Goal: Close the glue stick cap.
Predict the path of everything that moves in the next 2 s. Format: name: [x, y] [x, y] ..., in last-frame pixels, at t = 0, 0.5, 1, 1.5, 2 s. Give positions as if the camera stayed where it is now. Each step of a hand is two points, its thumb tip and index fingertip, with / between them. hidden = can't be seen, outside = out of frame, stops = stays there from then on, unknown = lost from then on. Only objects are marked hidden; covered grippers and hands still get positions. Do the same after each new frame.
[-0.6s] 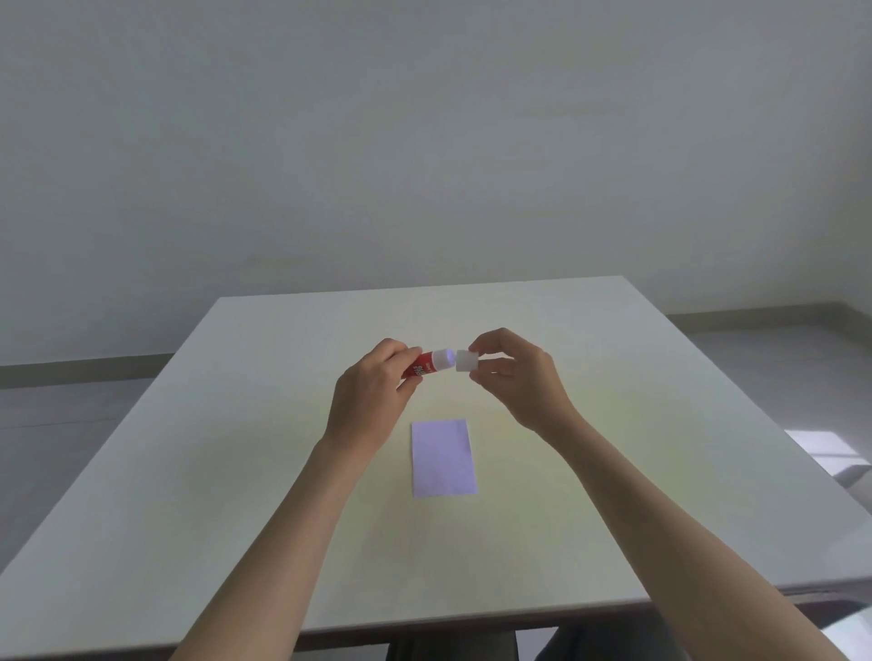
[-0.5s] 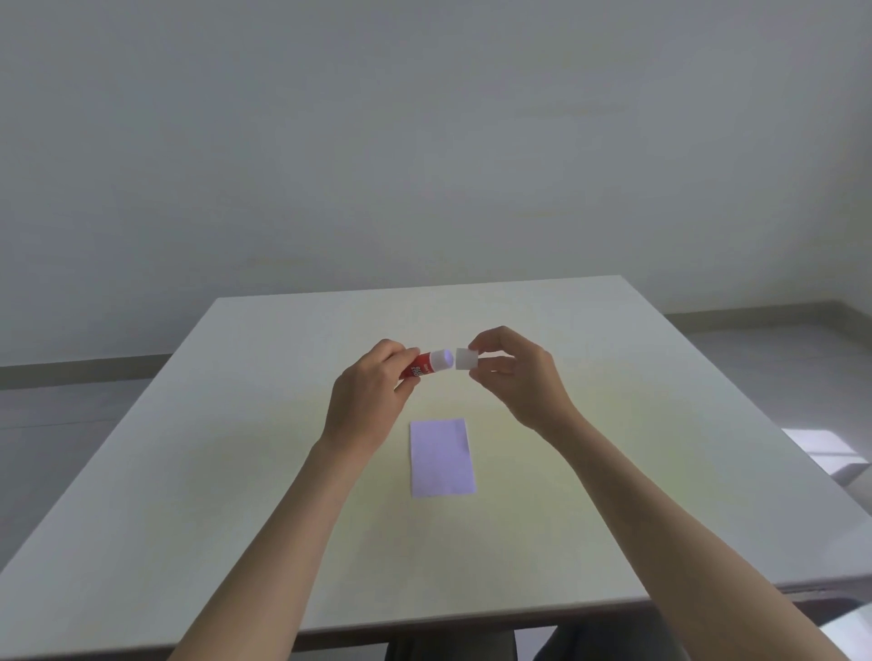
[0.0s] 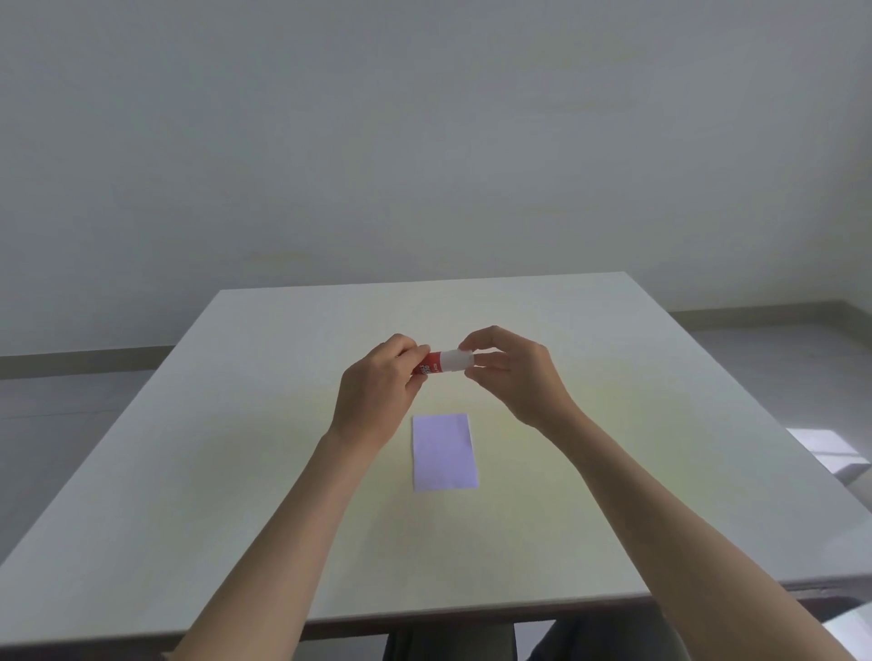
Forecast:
red glue stick: [429, 364] [427, 372] [427, 375] [414, 368] [346, 360]
white glue stick cap: [462, 358] [450, 366] [451, 369] [436, 354] [342, 335]
left hand: [419, 372]/[423, 349] [418, 379]/[420, 357] [421, 382]/[421, 359] [411, 380]/[409, 363] [354, 367]/[344, 360]
right hand: [473, 371]/[466, 352] [453, 364]/[455, 365] [450, 379]/[454, 362] [443, 359]/[451, 342] [480, 400]/[478, 372]

